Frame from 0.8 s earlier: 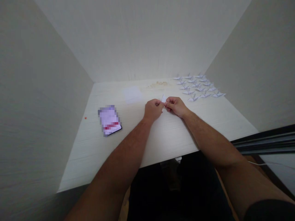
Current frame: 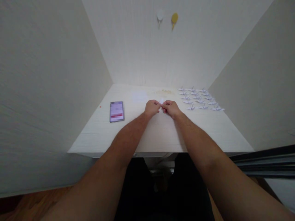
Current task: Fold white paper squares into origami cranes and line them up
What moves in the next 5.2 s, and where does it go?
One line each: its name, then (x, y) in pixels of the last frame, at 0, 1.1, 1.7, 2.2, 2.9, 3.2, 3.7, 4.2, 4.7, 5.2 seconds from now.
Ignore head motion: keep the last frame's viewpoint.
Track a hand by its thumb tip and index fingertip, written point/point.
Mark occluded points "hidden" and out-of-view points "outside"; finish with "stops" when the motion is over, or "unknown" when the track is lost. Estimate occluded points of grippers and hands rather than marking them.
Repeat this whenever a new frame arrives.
left hand: (161, 105)/(160, 107) (162, 101)/(161, 101) (161, 102)/(160, 100) (162, 102)/(160, 100) (161, 99)/(160, 100) (162, 101)/(159, 101) (164, 103)/(159, 101) (164, 102)/(160, 101) (158, 96)/(156, 100) (158, 95)/(156, 99)
right hand: (161, 105)/(164, 106) (161, 101)/(162, 104) (164, 98)/(163, 103) (162, 101)/(162, 103) (162, 102)/(163, 103) (161, 102)/(162, 103) (162, 101)/(162, 102) (164, 102)/(163, 102) stops

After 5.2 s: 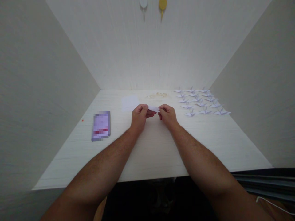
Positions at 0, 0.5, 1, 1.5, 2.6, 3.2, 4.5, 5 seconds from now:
left hand: (148, 104)/(148, 109) (151, 107)/(150, 109) (153, 110)/(153, 108) (153, 109)/(151, 111) (153, 110)/(152, 113) (155, 111)/(153, 113) (153, 110)/(150, 106) (152, 110)/(149, 108)

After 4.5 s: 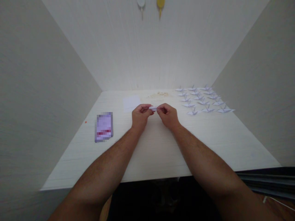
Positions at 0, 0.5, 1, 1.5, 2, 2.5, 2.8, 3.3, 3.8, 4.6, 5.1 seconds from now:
right hand: (157, 110)/(157, 110) (155, 110)/(157, 112) (157, 110)/(157, 107) (157, 110)/(158, 108) (154, 111)/(157, 109) (158, 108)/(160, 108) (160, 107)/(162, 105) (160, 106)/(163, 106) (159, 108)/(161, 107) (157, 110)/(158, 107) (157, 108)/(160, 109)

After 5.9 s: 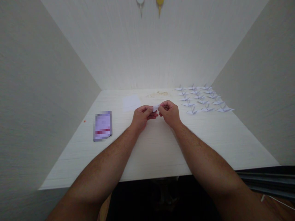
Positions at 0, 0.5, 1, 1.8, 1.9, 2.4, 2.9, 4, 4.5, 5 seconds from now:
right hand: (158, 107)/(160, 108) (156, 110)/(157, 111) stops

